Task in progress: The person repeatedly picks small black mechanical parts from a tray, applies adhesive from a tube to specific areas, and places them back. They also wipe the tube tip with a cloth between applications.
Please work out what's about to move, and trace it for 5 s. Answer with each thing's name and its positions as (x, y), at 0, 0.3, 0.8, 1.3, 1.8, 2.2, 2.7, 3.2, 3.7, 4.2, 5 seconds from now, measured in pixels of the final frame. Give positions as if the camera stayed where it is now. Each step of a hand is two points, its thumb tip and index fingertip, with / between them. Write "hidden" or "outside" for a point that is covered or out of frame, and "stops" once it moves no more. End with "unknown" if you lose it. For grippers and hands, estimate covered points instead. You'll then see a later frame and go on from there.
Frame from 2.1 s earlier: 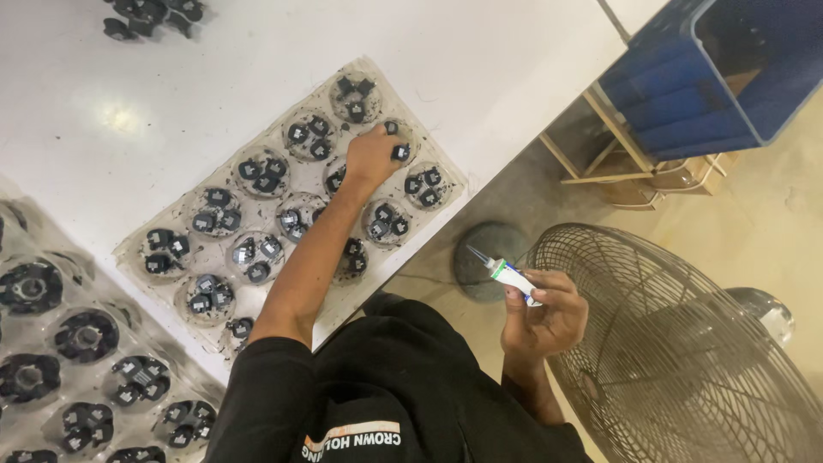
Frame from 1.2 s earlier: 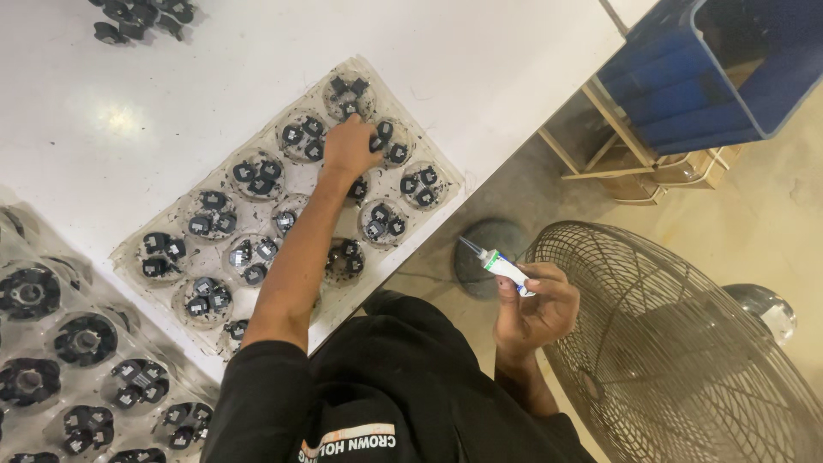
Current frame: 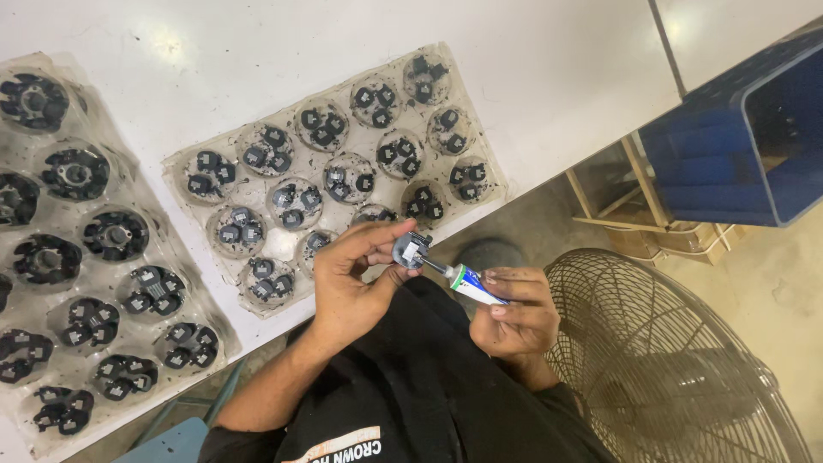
white adhesive tube: (476, 287) (474, 288) (473, 286) (476, 280) (478, 272) (480, 264) (547, 254) (544, 248) (525, 245) (514, 242) (457, 284)
small black part: (410, 251) (408, 248) (405, 245) (421, 258) (419, 254) (420, 247) (431, 135) (432, 131) (433, 127) stops
small black part: (449, 118) (449, 118) (449, 118) (449, 118) (449, 118) (449, 118) (449, 118) (449, 118) (441, 147) (431, 187) (392, 243)
left hand: (410, 265)/(410, 223) (409, 265)/(409, 224) (409, 264)/(405, 219) (416, 274)/(422, 237) (414, 268)/(425, 234) (411, 262)/(431, 231) (442, 144)/(429, 125) (452, 135)/(435, 113) (474, 100)/(466, 80) (440, 200)/(434, 162) (383, 261)/(386, 218)
right hand: (487, 282)/(506, 303) (482, 282)/(504, 304) (485, 281)/(501, 302) (481, 281)/(512, 297) (485, 272)/(511, 287) (491, 265)/(512, 277) (549, 258)/(575, 272) (542, 254)/(568, 266) (524, 254)/(549, 261) (510, 248)/(543, 253) (463, 278)/(486, 303)

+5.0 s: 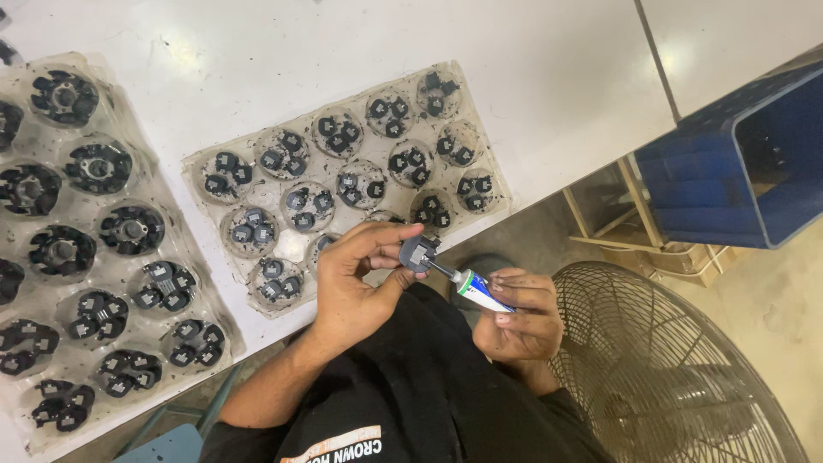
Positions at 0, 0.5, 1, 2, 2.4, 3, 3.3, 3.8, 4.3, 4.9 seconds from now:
white adhesive tube: (480, 292) (480, 306) (482, 311) (489, 303) (525, 283) (512, 273) (510, 265) (516, 260) (510, 257) (504, 239)
small black part: (417, 253) (416, 265) (417, 270) (430, 281) (415, 182) (467, 128) (458, 130) stops
small black part: (432, 81) (432, 81) (432, 81) (432, 81) (432, 81) (432, 81) (432, 81) (430, 84) (417, 131) (398, 205)
left hand: (411, 269)/(417, 228) (416, 281)/(417, 241) (422, 291)/(420, 249) (427, 298)/(439, 265) (423, 198)/(416, 166) (481, 120)/(476, 119) (472, 120)/(475, 127) (432, 77)/(455, 69) (446, 84)/(453, 78) (424, 211)/(416, 186)
right hand: (484, 287)/(508, 310) (484, 301)/(507, 326) (485, 310)/(512, 329) (489, 302)/(515, 322) (521, 285)/(550, 300) (509, 281)/(531, 286) (506, 271)/(528, 275) (512, 267)/(533, 269) (506, 267)/(528, 268) (499, 248)/(526, 247)

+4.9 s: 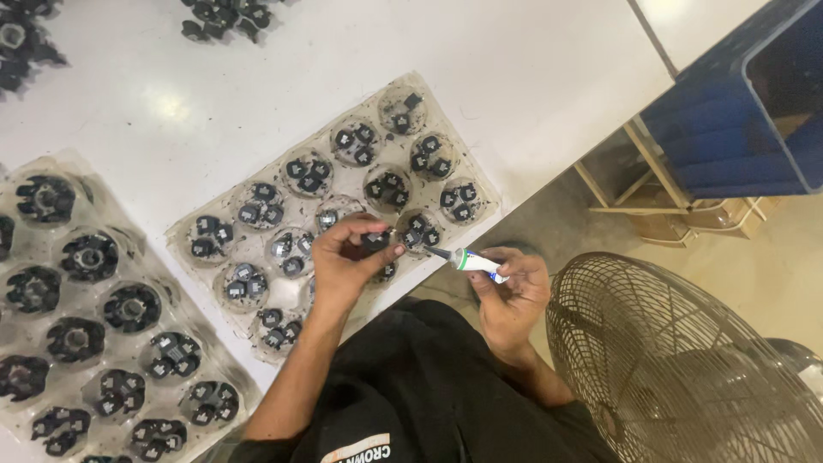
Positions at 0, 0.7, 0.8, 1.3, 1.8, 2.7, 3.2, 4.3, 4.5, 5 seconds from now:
white adhesive tube: (480, 264) (450, 324) (448, 326) (454, 334) (452, 335) (450, 320) (446, 317) (509, 266) (512, 254) (465, 209)
small black part: (374, 239) (381, 294) (383, 297) (387, 300) (387, 295) (400, 301) (393, 301) hidden hidden hidden
left hand: (395, 246)/(382, 224) (384, 313)/(368, 281) (384, 316)/(371, 283) (392, 322)/(375, 287) (392, 318)/(375, 281) (390, 331)/(390, 290) (378, 329)/(386, 289) (386, 89)/(389, 92) (385, 91)/(385, 98) (365, 111)/(367, 108)
right hand: (477, 274)/(504, 270) (451, 322)/(481, 338) (451, 324)/(477, 341) (457, 332)/(478, 352) (455, 333)/(476, 350) (449, 318)/(479, 336) (450, 316)/(471, 334) (510, 270)/(535, 278) (513, 260)/(537, 266) (464, 213)/(489, 220)

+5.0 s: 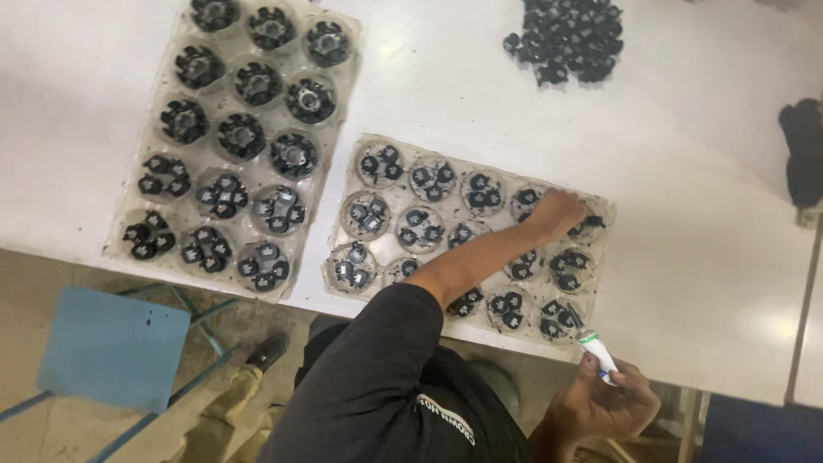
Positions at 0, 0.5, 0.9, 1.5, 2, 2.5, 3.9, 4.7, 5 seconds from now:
white adhesive tube: (598, 354) (477, 266) (325, 249) (207, 287) (180, 303) (187, 298) (192, 302) (283, 301) (288, 294)
left hand: (572, 212)/(575, 211) (448, 246)/(448, 233) (356, 243)/(352, 226) (295, 265)/(280, 246) (277, 271)/(269, 255) (290, 268)/(282, 252) (294, 277)/(284, 259) (309, 274)/(300, 262) (256, 272)/(242, 259)
right hand: (595, 355)/(611, 380) (476, 272)/(503, 277) (331, 254)/(352, 247) (210, 292)/(228, 274) (186, 305)/(200, 288) (194, 303)/(207, 283) (196, 305)/(213, 288) (291, 305)/(305, 295) (296, 298)/(309, 290)

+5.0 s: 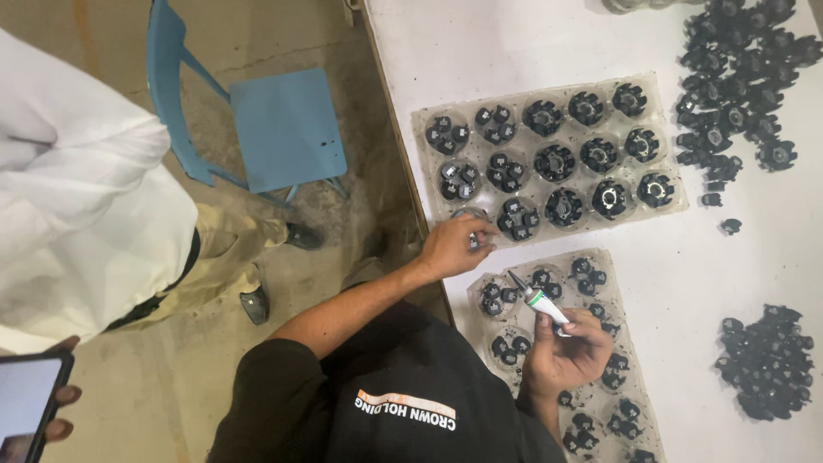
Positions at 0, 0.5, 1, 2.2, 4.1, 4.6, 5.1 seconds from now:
white adhesive tube: (547, 307) (508, 172) (509, 155) outside (390, 65) (392, 78) (388, 63)
left hand: (492, 249)/(496, 234) (455, 104)/(459, 90) (448, 89)/(454, 77) outside unknown
right hand: (545, 314)/(570, 326) (504, 181)/(527, 192) (504, 161)/(525, 172) outside (385, 70)/(391, 71) (387, 83)/(391, 83) (383, 68)/(389, 67)

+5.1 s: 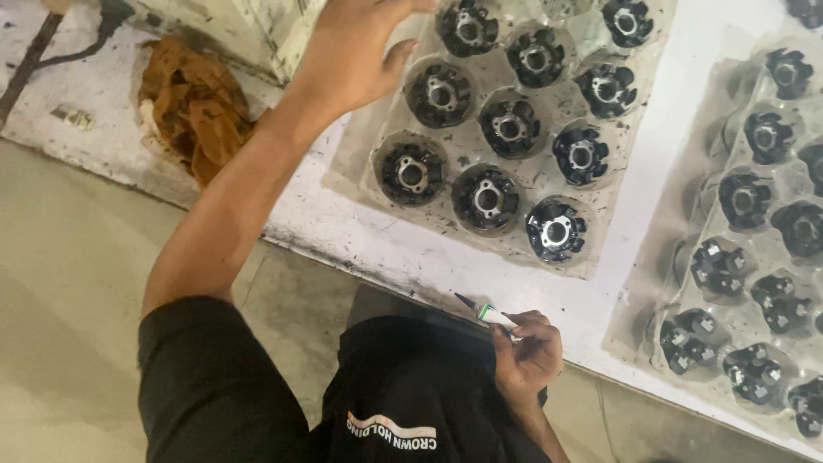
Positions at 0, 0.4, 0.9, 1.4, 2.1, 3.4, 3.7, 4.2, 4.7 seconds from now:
white adhesive tube: (498, 319) (462, 314) (445, 310) (358, 230) (348, 253) (340, 288) (350, 289) stops
stained orange cloth: (193, 105) (193, 105) (196, 114) (247, 186) (253, 196) (260, 230) (265, 232) (268, 235) (278, 240)
left hand: (383, 53)/(394, 26) (204, 162)/(201, 116) (202, 146)/(194, 135) (283, 228)/(274, 206) (308, 238)/(300, 225) (293, 263)/(289, 256) (307, 267)/(301, 260) stops
right hand: (496, 327)/(517, 331) (462, 324)/(482, 323) (444, 318)/(465, 320) (362, 240)/(381, 233) (348, 254)/(367, 247) (346, 303)/(351, 297) (342, 299)/(343, 302) (354, 294)/(355, 305) (360, 308)/(348, 303)

